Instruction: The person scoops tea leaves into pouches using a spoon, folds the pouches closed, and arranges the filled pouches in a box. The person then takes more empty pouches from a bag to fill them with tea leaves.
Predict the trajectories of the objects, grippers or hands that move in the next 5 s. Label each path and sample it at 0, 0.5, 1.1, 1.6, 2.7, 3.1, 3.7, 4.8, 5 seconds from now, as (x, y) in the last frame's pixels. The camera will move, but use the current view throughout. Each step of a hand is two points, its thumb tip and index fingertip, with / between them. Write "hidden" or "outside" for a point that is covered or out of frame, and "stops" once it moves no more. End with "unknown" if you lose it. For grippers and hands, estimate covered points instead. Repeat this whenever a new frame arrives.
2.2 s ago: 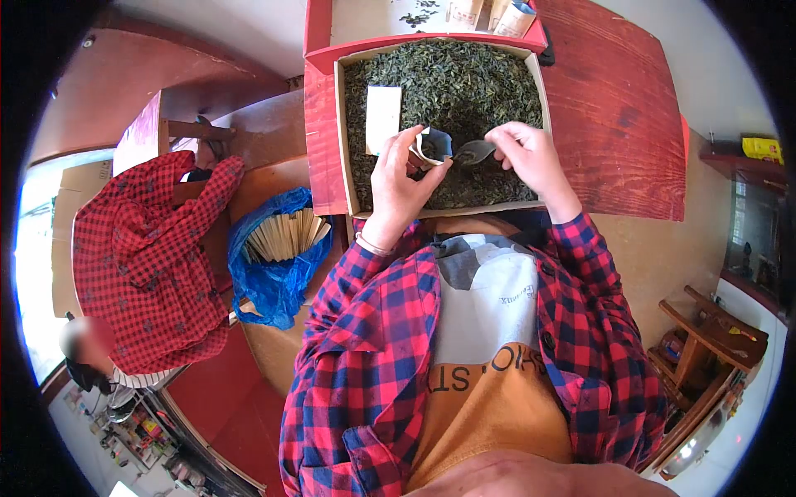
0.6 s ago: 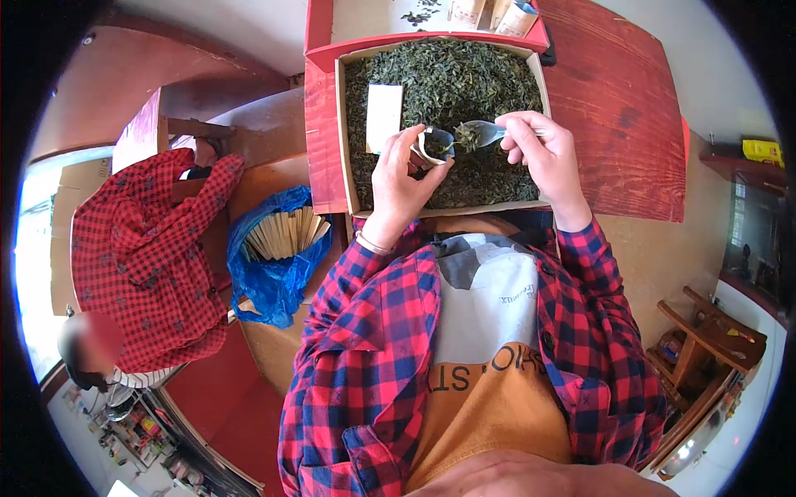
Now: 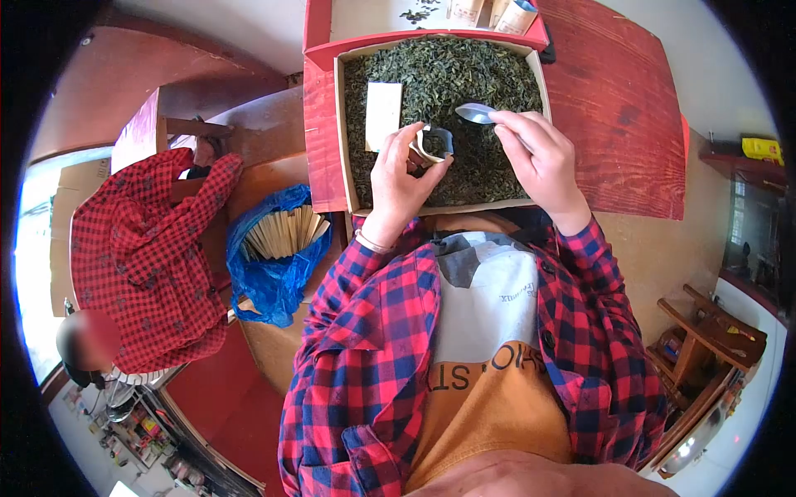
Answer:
clear plastic spoon: (479, 114) (482, 135) (481, 109) (469, 160) (461, 124) (461, 121) (453, 126) (465, 107) (466, 127)
right hand: (503, 131)/(496, 115) (502, 124)/(491, 125) (506, 131)/(499, 112) (481, 151)/(476, 147) (489, 136)/(480, 119) (494, 137)/(482, 118) (484, 144)/(473, 126) (494, 123)/(487, 107) (497, 129)/(489, 116)

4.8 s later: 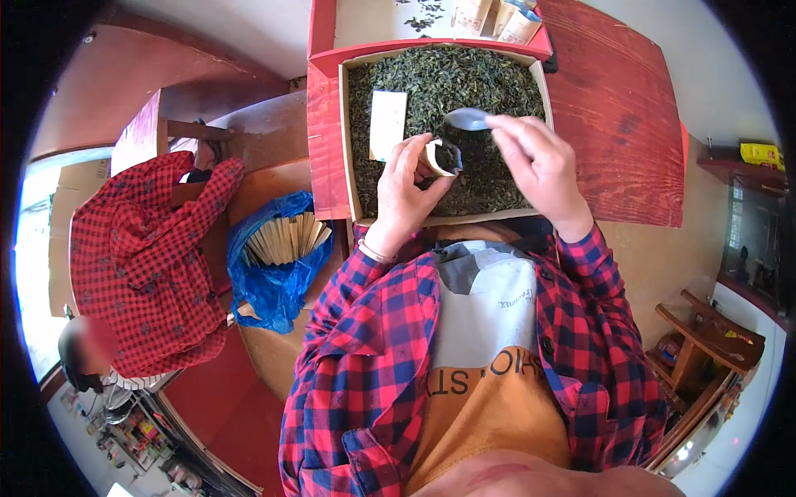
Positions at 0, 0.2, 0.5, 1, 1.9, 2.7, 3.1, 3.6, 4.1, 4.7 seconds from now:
clear plastic spoon: (471, 119) (472, 139) (456, 134) (468, 129) (512, 144) (715, 375) (719, 358) hidden hidden hidden
right hand: (500, 136)/(494, 120) (502, 141)/(494, 128) (493, 143)/(485, 129) (497, 132)/(488, 122) (544, 111)/(528, 119) unknown

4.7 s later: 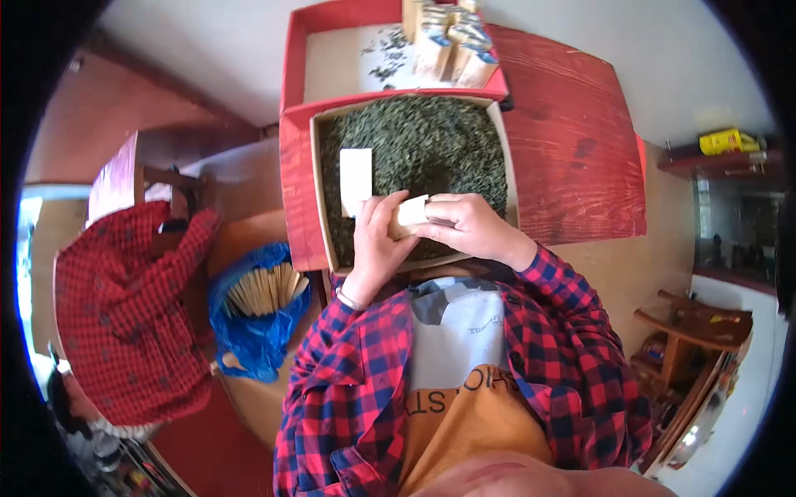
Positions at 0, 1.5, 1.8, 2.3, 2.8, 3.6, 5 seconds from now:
kraft paper tea pouch: (409, 215) (417, 140) (436, 48) (435, 61) (429, 82) stops
left hand: (418, 230)/(405, 194) (403, 134)/(403, 131) (424, 39)/(420, 35) (437, 61)/(437, 48) (418, 64)/(416, 44) (274, 220)/(265, 217) (293, 220)/(290, 227)
right hand: (420, 233)/(424, 221) (489, 190)/(475, 191) (490, 186)/(477, 186) (484, 184)/(472, 186) (495, 174)/(476, 178) (613, 219)/(622, 223) (595, 233)/(589, 245)

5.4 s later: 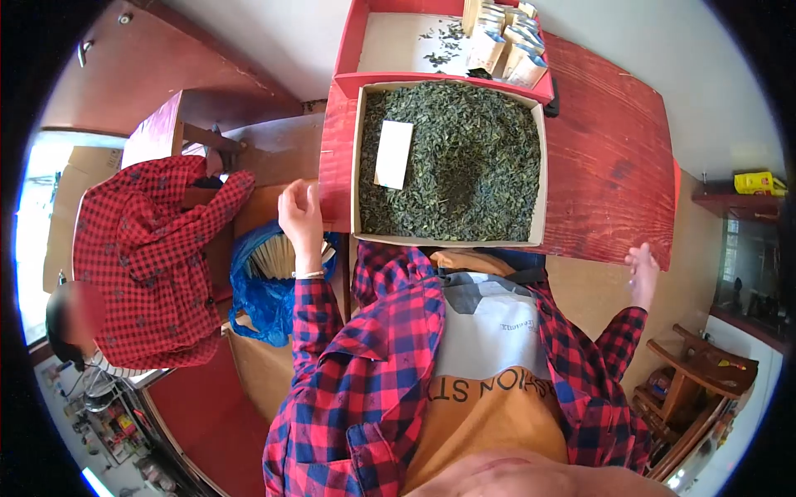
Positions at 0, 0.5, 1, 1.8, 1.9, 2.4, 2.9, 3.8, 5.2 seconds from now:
clear plastic spoon: hidden (514, 181) (461, 188) (481, 168) (480, 170) (478, 172) (474, 164) hidden (467, 191)
kraft paper tea pouch: (394, 154) (399, 145) (407, 158) (437, 176) (437, 177) (438, 177) (441, 174) (430, 168) (432, 169)
left hand: (312, 188)/(302, 184) (416, 162)/(382, 138) (433, 174)/(404, 143) (453, 193)/(438, 151) (453, 194)/(440, 151) (453, 195)/(440, 154) (451, 193)/(438, 152) (449, 186)/(426, 146) (448, 187)/(427, 148)
right hand: (640, 244)/(631, 254) (532, 168)/(526, 174) (477, 176)/(474, 176) (516, 154)/(500, 159) (513, 155)/(498, 161) (506, 159)/(494, 162) (494, 163)/(491, 156) (478, 183)/(474, 185) (482, 181)/(479, 178)

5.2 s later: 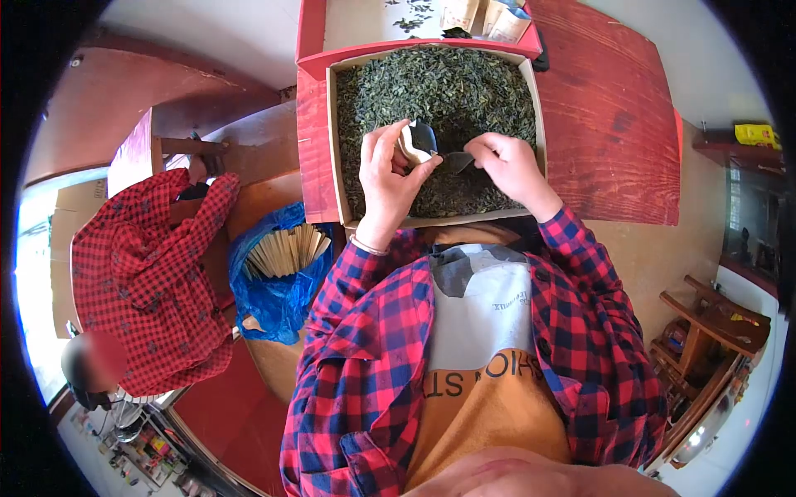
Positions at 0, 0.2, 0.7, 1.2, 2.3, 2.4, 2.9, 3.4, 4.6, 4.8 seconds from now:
clear plastic spoon: (458, 162) (469, 139) (453, 118) (460, 169) (424, 144) (421, 144) (427, 140) (427, 132) (473, 129) (449, 130)
right hand: (473, 149)/(469, 146) (493, 127)/(482, 130) (485, 142)/(477, 129) (469, 161)/(468, 158) (435, 170)/(428, 158) (434, 166)/(431, 155) (435, 160)/(430, 148) (443, 150)/(441, 137) (506, 113)/(490, 114) (478, 146)/(472, 133)

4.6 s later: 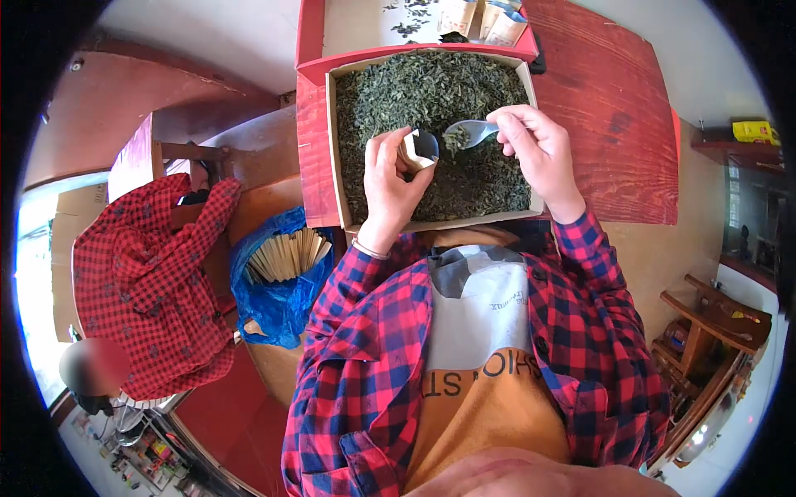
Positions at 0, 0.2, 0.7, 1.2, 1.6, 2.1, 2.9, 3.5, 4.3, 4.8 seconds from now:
clear plastic spoon: (471, 133) (447, 134) (491, 131) hidden hidden hidden hidden hidden hidden hidden
kraft paper tea pouch: (417, 150) (418, 152) (418, 169) (443, 173) (459, 175) (550, 21) (502, 27) (476, 25) (494, 35) (494, 35)
left hand: (430, 163)/(410, 128) (428, 167)/(410, 129) (427, 181)/(423, 138) (417, 169)/(455, 162) (440, 184)/(465, 169) (396, 191)/(388, 173) (406, 192)/(405, 179) (410, 194)/(409, 185) stops
right hand: (504, 117)/(488, 118) (476, 150)/(470, 137) (521, 119)/(516, 120) (487, 155)/(478, 143) (485, 171)/(488, 165) (582, 31)/(582, 25) (507, 20)/(509, 20) (469, 22)/(479, 22) (468, 1)/outside (457, 13)/(465, 9)

